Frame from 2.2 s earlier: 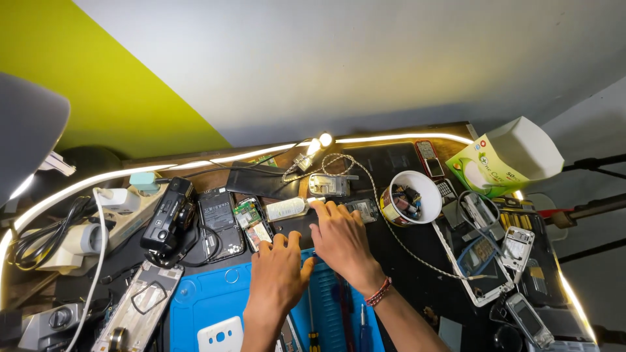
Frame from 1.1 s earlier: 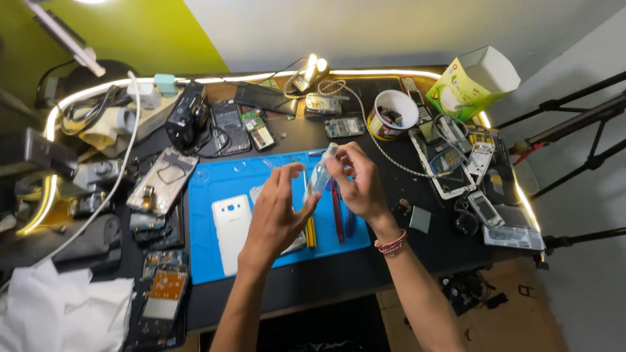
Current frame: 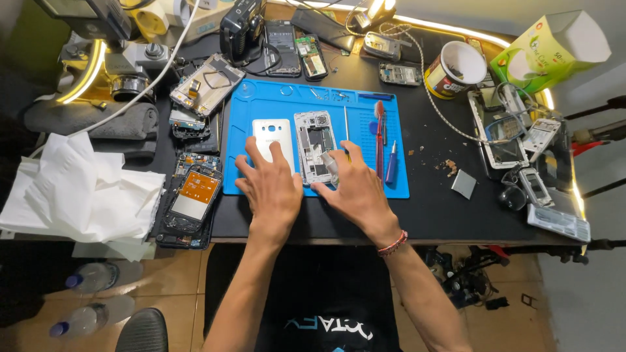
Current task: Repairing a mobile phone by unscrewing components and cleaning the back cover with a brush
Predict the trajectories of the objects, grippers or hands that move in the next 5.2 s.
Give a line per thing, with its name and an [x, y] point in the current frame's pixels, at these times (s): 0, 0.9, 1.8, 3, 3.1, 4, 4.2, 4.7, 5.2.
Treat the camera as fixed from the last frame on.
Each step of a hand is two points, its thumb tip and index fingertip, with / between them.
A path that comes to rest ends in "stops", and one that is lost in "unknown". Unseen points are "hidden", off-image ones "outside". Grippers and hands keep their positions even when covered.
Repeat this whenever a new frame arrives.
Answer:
small clear spray bottle: [332, 166] [330, 163] [320, 172] [296, 185] [303, 183] [311, 145] [300, 142] [350, 137] [421, 143]
white phone back cover: [273, 145] [273, 145] [281, 154] [276, 160] [276, 160] [278, 148] [264, 143] [307, 146] [349, 142]
opened white phone body: [316, 148] [316, 148] [316, 148] [316, 148] [316, 148] [304, 133] [288, 132] [265, 129] [264, 148]
yellow and black screwdriver: [346, 135] [346, 135] [346, 135] [346, 135] [346, 135] [335, 125] [346, 149] [343, 139] [390, 161]
left hand: [293, 178]/[276, 151] [291, 181]/[261, 151] [293, 174]/[265, 126] [265, 136]/[251, 121] [262, 144]/[249, 121] [267, 133]/[259, 120] [256, 130]/[247, 121] [306, 131]/[305, 127] [356, 126]/[355, 124]
right hand: [317, 183]/[330, 157] [314, 186]/[327, 153] [307, 191]/[314, 160] [281, 203]/[289, 184] [279, 201]/[294, 187] [299, 159]/[313, 155] [287, 153]/[297, 151] [338, 151]/[355, 146] [409, 151]/[418, 152]

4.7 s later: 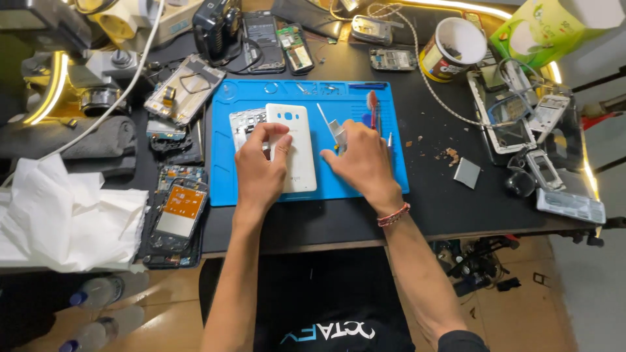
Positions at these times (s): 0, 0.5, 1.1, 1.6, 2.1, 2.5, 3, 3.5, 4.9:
small clear spray bottle: [338, 136] [414, 137] [392, 139] [382, 142] [368, 143] [371, 142] [367, 148] [367, 138] [378, 154]
white phone back cover: [292, 149] [339, 140] [338, 146] stops
opened white phone body: [248, 133] [250, 150] stops
yellow and black screwdriver: [333, 137] [385, 156] [387, 137] stops
left hand: [288, 134]/[287, 130] [343, 123]/[343, 121] [341, 133]/[329, 114] [317, 110]/[319, 98] [306, 117]/[309, 104] [306, 120]/[312, 109] [301, 121]/[312, 110] [322, 133]/[316, 111] [305, 124]/[319, 112]
right hand: [326, 152]/[344, 145] [403, 146]/[412, 147] [374, 137]/[388, 131] [379, 111]/[362, 114] [352, 135]/[347, 125] [353, 133]/[348, 126] [349, 142]/[344, 133] [350, 135]/[352, 129] [369, 137]/[381, 165]

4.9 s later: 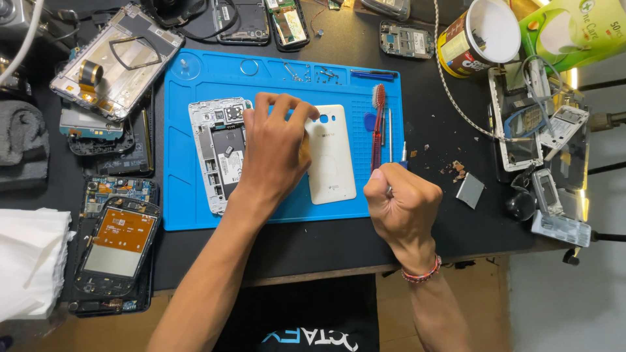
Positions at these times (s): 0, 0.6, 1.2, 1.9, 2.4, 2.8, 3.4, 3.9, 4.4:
small clear spray bottle: [387, 191] [383, 189] [388, 199] [400, 197] [388, 211] [369, 207] [374, 231] [375, 244] [378, 226]
left hand: [294, 132]/[315, 120] [295, 127]/[315, 121] [294, 122]/[313, 119] [298, 121]/[315, 120] [300, 120]/[314, 120] [297, 120]/[310, 122] [289, 121]/[303, 127] stops
right hand: [379, 168]/[389, 203] [371, 168]/[384, 202] [377, 177]/[387, 208] [416, 182]/[403, 147] [381, 205]/[394, 155] [351, 196]/[360, 168] [355, 221]/[362, 199] [353, 231]/[363, 207] [357, 217]/[372, 183]

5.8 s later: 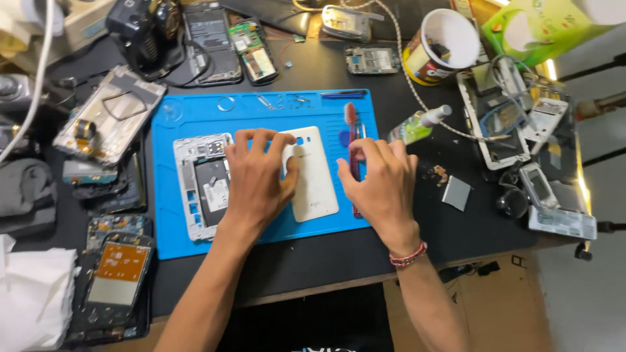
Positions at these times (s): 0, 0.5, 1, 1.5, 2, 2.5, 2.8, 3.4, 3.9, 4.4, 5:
white phone back cover: [311, 174] [308, 172] [295, 162] [286, 160] stops
red toothbrush: [353, 156] [346, 139] [330, 137] [322, 136] [316, 136] [323, 131] [319, 135] [317, 124] [307, 124] [304, 119] [307, 126]
left hand: [286, 162]/[292, 146] [316, 227]/[302, 130] [291, 213]/[279, 116] [285, 211]/[266, 110] [288, 214]/[263, 104] [288, 217]/[265, 106] [289, 216]/[264, 106] [291, 207]/[254, 96] stops
right hand: [342, 164]/[352, 154] [351, 155]/[351, 139] [342, 140]/[330, 130] [323, 130]/[319, 134] [320, 134]/[318, 140] [331, 132]/[324, 131] [328, 134]/[319, 135] [328, 126]/[316, 121] [317, 127]/[306, 125] [314, 118]/[305, 116] [316, 131]/[310, 126]

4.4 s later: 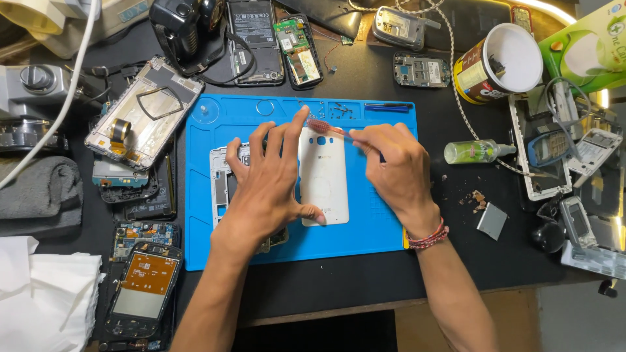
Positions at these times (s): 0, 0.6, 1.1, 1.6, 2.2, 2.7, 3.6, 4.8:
red toothbrush: [352, 138] [354, 146] [350, 147] [353, 153] [346, 152] [360, 154] [352, 150] [356, 150]
right hand: [362, 138]/[353, 135] [362, 151]/[357, 146] [355, 150]/[350, 145] [361, 158]/[354, 155] [353, 155]/[342, 148] [368, 160]/[361, 152] [358, 154]/[352, 149] [361, 155]/[354, 148]

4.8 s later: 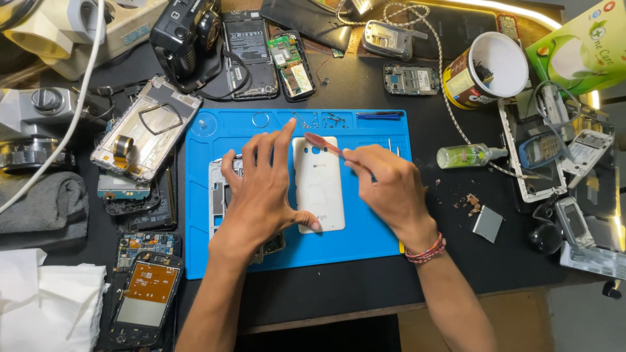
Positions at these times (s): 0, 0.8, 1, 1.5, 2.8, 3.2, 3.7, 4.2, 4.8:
red toothbrush: [347, 157] [358, 176] [366, 176] [348, 180] [355, 171] [349, 178] [356, 165] [348, 186] [359, 179]
left hand: [325, 237]/[291, 123] [325, 237]/[288, 124] [326, 235]/[288, 125] [328, 235]/[290, 124] [298, 187]/[271, 122] stops
right hand: [353, 161]/[346, 155] [367, 178]/[355, 174] [378, 177]/[363, 176] [358, 178]/[345, 180] [359, 163]/[353, 178] [352, 172]/[353, 187] [360, 156]/[356, 172] [355, 179]/[353, 195] [371, 170]/[366, 186]

